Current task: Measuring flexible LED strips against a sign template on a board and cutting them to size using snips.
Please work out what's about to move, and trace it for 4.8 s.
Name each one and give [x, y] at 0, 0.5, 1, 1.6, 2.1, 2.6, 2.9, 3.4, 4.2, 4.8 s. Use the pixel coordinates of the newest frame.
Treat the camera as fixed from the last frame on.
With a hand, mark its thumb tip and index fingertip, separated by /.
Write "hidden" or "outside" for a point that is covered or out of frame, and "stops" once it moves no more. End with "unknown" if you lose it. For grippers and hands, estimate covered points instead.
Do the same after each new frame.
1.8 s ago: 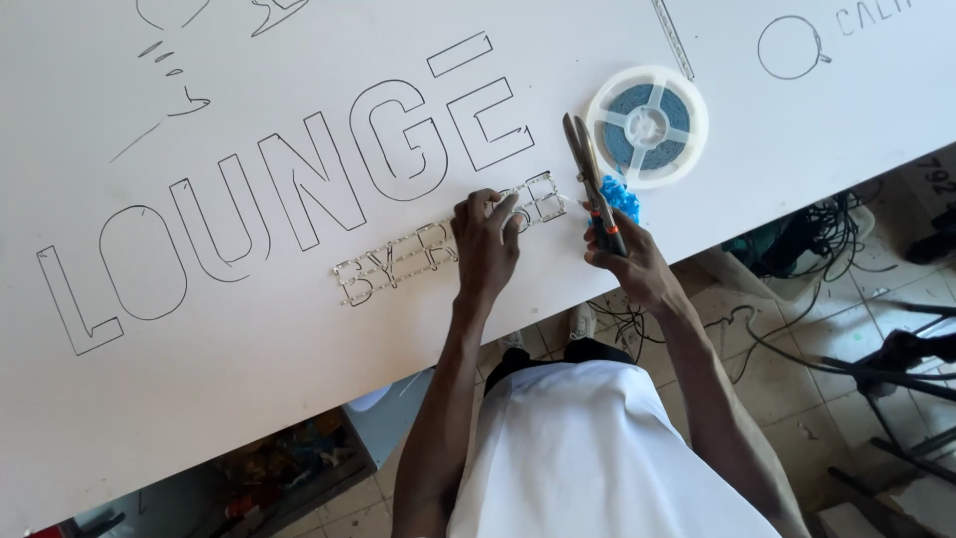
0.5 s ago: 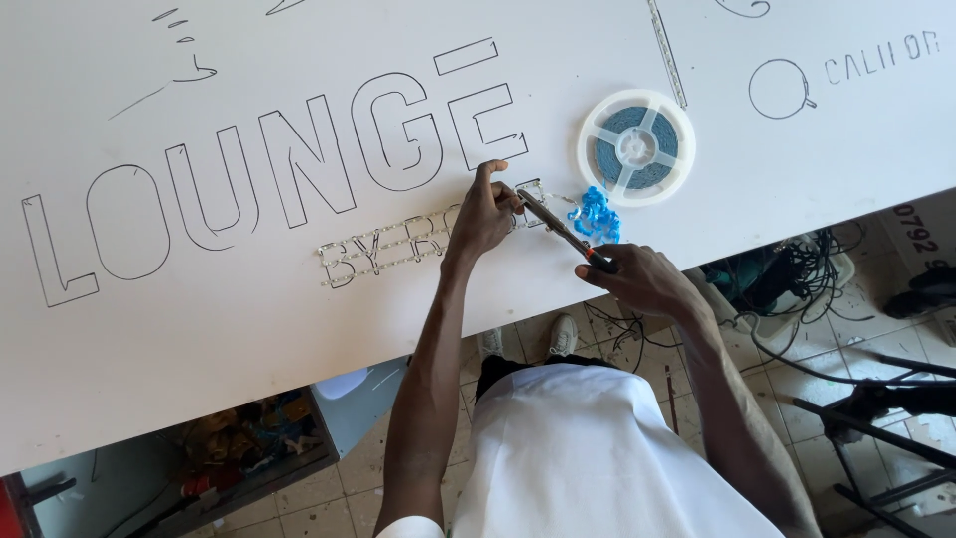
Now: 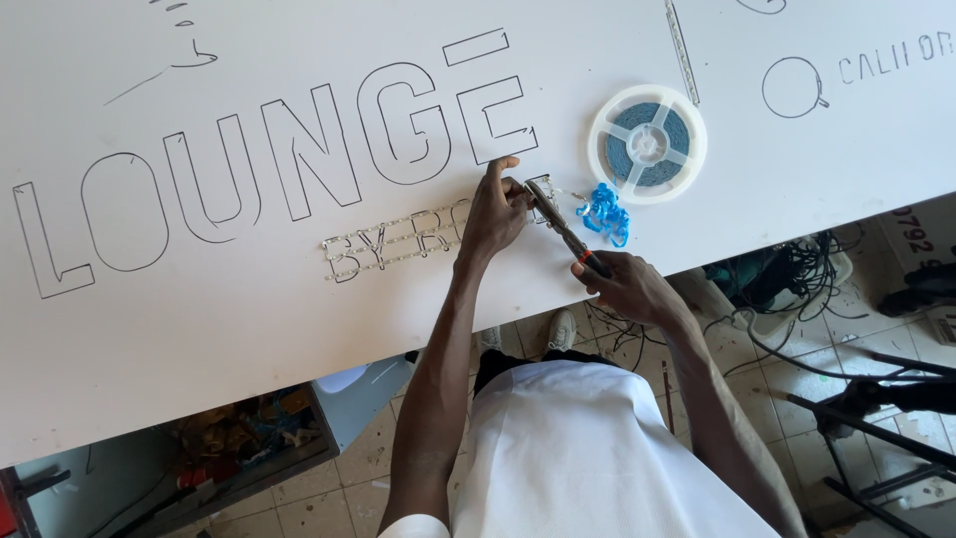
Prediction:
metal snips with black and orange handles: [569, 236] [567, 238] [568, 239] [564, 239] [567, 236] [565, 237] [566, 239] [569, 240] [582, 228] [602, 214]
flexible white LED strip: [532, 200] [532, 199] [534, 199] [533, 197] [542, 188] [542, 194] [537, 196] [535, 196] [687, 240] [687, 240]
left hand: [523, 200]/[518, 162] [523, 200]/[519, 165] [521, 204]/[521, 170] [520, 203]/[521, 169] [527, 200]/[534, 176] [528, 201]/[521, 170] [526, 202]/[519, 166] [528, 204]/[524, 169] [533, 200]/[549, 199] [538, 198]/[550, 157]
right hand: [575, 269]/[579, 264] [573, 269]/[580, 272] [574, 274]/[581, 264] [570, 276]/[578, 263] [574, 270]/[583, 256] [573, 271]/[580, 258] [574, 275]/[581, 259] [572, 271]/[583, 256] [589, 265]/[584, 260] [606, 251]/[599, 261]

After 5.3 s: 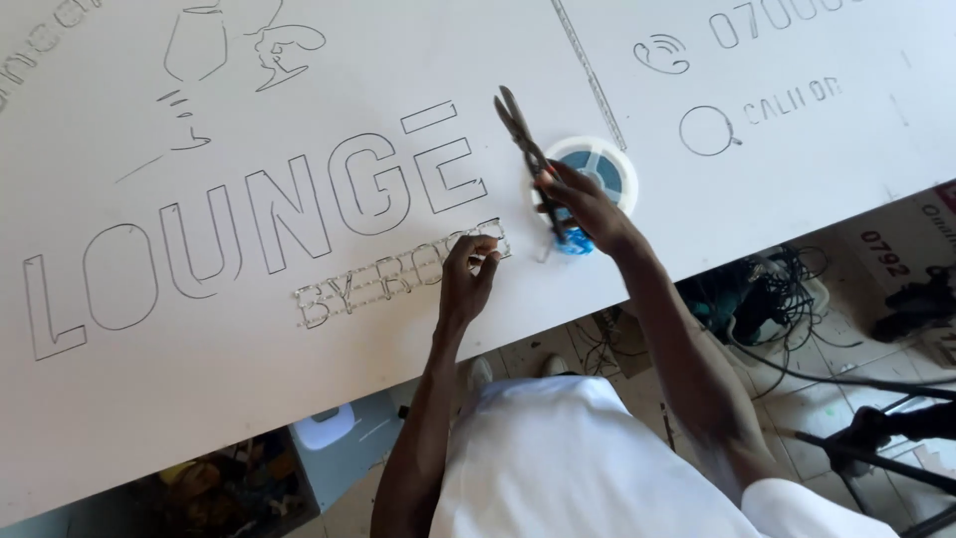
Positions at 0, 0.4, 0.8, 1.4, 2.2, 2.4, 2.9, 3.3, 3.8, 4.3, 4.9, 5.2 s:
metal snips with black and orange handles: [533, 155] [512, 120] stops
white LED strip reel: [589, 182] [589, 182] [585, 212] [595, 172] [539, 197] stops
crumpled blue backing tape: [572, 239] [572, 239] [568, 267] [493, 277] [439, 280] [425, 281] [312, 289] [260, 297] [397, 304] [207, 365] [50, 512] hidden
flexible white LED strip: [544, 256] [544, 256] [530, 247] [510, 235] [443, 256] [419, 256] [335, 263] [291, 280] [355, 283] [393, 238] [163, 354] [81, 395]
left hand: [498, 256]/[497, 244] [553, 263]/[540, 236] [599, 266]/[568, 237] [486, 248]/[497, 267] [453, 253]/[451, 280] [426, 265]/[426, 294] [289, 285]/[293, 306] [213, 292]/[233, 295] [391, 310]/[381, 322] [204, 351]/[205, 350] [81, 476]/outside [253, 349]/[266, 328]
right hand: [540, 181]/[541, 165] [542, 99]/[548, 94] [610, 220]/[646, 194] [643, 181]/[638, 173] [468, 243]/[460, 243] [457, 234]/[453, 236] [483, 221]/[472, 221] [441, 249]/[436, 249] [453, 242]/[441, 244] [477, 223]/[459, 217] [340, 305]/[317, 303] [306, 326]/[285, 326]

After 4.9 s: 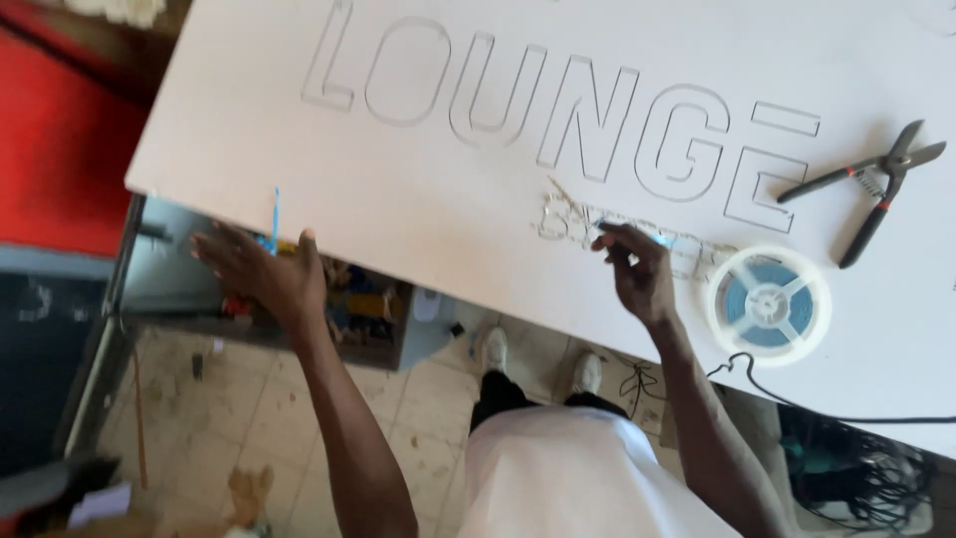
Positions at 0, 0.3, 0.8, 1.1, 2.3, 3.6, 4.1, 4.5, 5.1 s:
white LED strip reel: [766, 305] [766, 305] [756, 311] [880, 330] [832, 310] stops
flexible white LED strip: [590, 218] [530, 224] [594, 198] [702, 220] [888, 222] [803, 195] [787, 166] [753, 207] [729, 222]
left hand: [318, 232]/[235, 219] [532, 233]/[539, 220] [622, 210]/[633, 216] [705, 213]/[706, 193] [801, 205]/[818, 188] [808, 155]/[807, 158] [771, 170]/[780, 171] [742, 203]/[750, 207] [721, 219]/[724, 225]
right hand: [609, 244]/[594, 229] [564, 240]/[549, 227] [681, 303]/[705, 276] [793, 306]/[825, 287] outside [808, 190]/[801, 171] [801, 173]/[789, 164] [761, 216]/[759, 209] [743, 220]/[739, 220]

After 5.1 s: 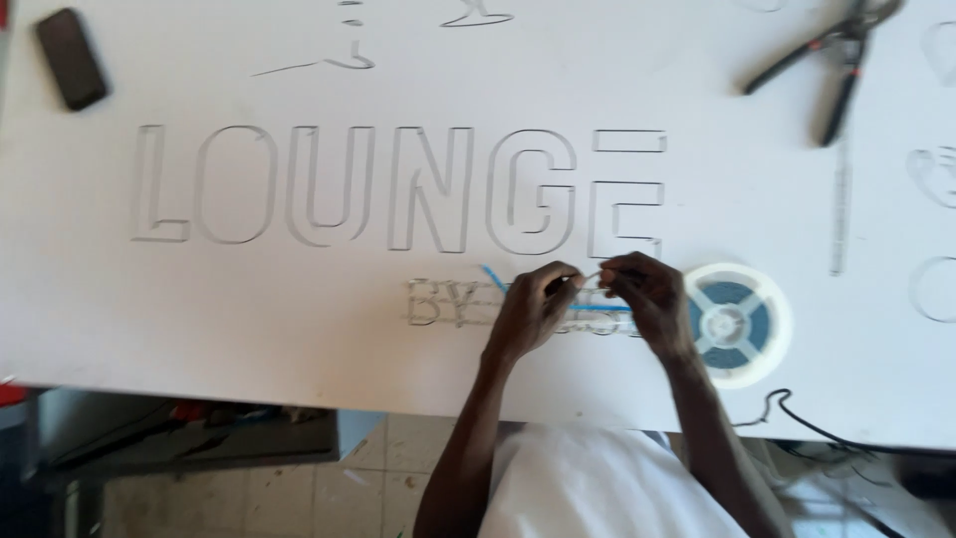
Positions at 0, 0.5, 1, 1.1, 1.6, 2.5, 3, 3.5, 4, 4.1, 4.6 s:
flexible white LED strip: [590, 276] [646, 200] [634, 134] [633, 133] [631, 130] [632, 133] [624, 135] [617, 135] [609, 137] stops
left hand: [577, 282]/[585, 281] [628, 201]/[623, 210] [611, 132]/[605, 139] [605, 130]/[602, 137] [602, 131]/[594, 135] [602, 134]/[594, 135] [589, 139]/[597, 123] [590, 140]/[593, 141] [597, 144]/[597, 132] stops
right hand: [602, 271]/[603, 267] [665, 199]/[663, 202] [660, 140]/[660, 140] [663, 140]/[664, 139] [661, 138]/[665, 135] [686, 159]/[666, 134] [671, 168]/[652, 136] [638, 163]/[602, 138] [632, 166]/[612, 135] [634, 167]/[611, 137] [628, 171]/[600, 139]

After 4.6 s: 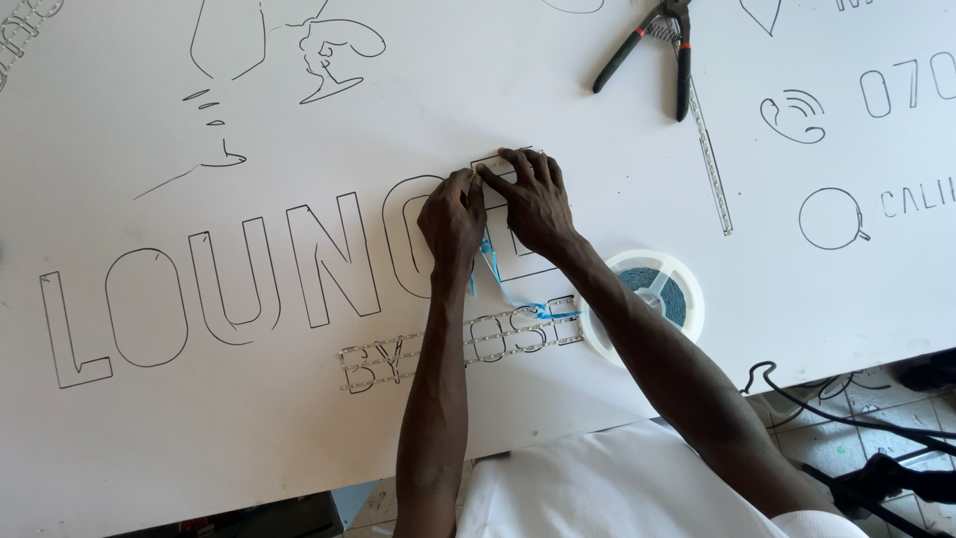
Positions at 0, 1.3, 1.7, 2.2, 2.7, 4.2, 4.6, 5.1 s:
flexible white LED strip: [482, 169] [474, 172] [478, 177] [488, 194] [487, 196] [491, 204] stops
left hand: [477, 178]/[472, 173] [466, 188]/[471, 177] [473, 192]/[477, 182] [495, 212]/[491, 191] [493, 214]/[491, 196] [484, 168]/[475, 167] [479, 193]/[484, 189] [480, 210]/[484, 206]
right hand: [517, 192]/[480, 171] [477, 166]/[472, 164] [482, 169]/[480, 163] [483, 164]/[477, 162] [483, 167]/[478, 161] [496, 257]/[497, 260] [496, 268]/[500, 271] [493, 264]/[497, 272]

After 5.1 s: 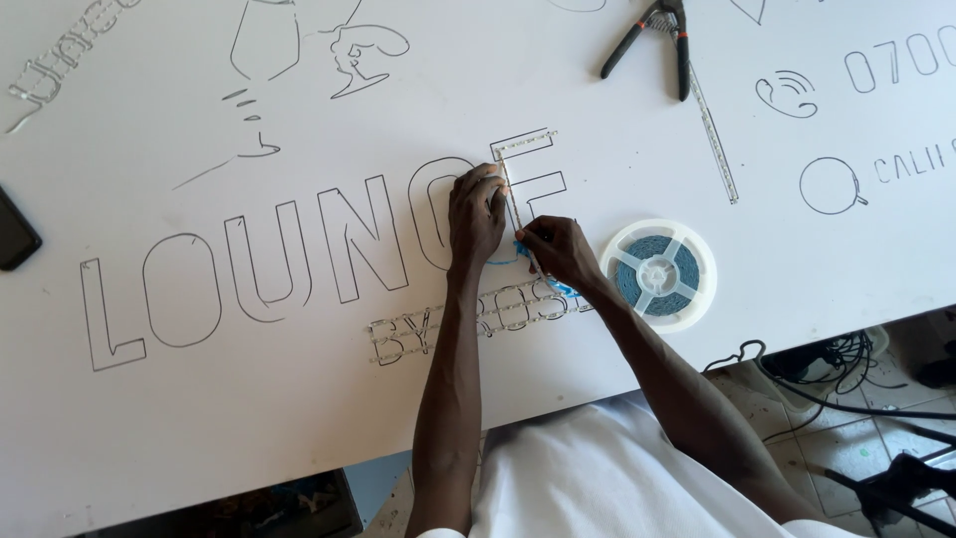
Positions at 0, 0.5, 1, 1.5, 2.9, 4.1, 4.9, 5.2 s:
flexible white LED strip: [509, 191] [511, 191] [515, 200] [528, 189] [488, 196] [486, 163] [469, 169] [475, 163]
left hand: [503, 188]/[506, 184] [503, 187]/[508, 182] [503, 187]/[506, 183] [501, 184]/[503, 181] [376, 234]/[381, 223] [474, 179]/[473, 174] [464, 177]/[457, 174] [459, 178]/[458, 180]
right hand: [518, 234]/[520, 243] [518, 233]/[523, 248] [528, 253]/[539, 275] [551, 229]/[554, 255] [625, 216]/[623, 213] [537, 228]/[530, 224] [514, 175]/[503, 153] [539, 157]/[523, 135]

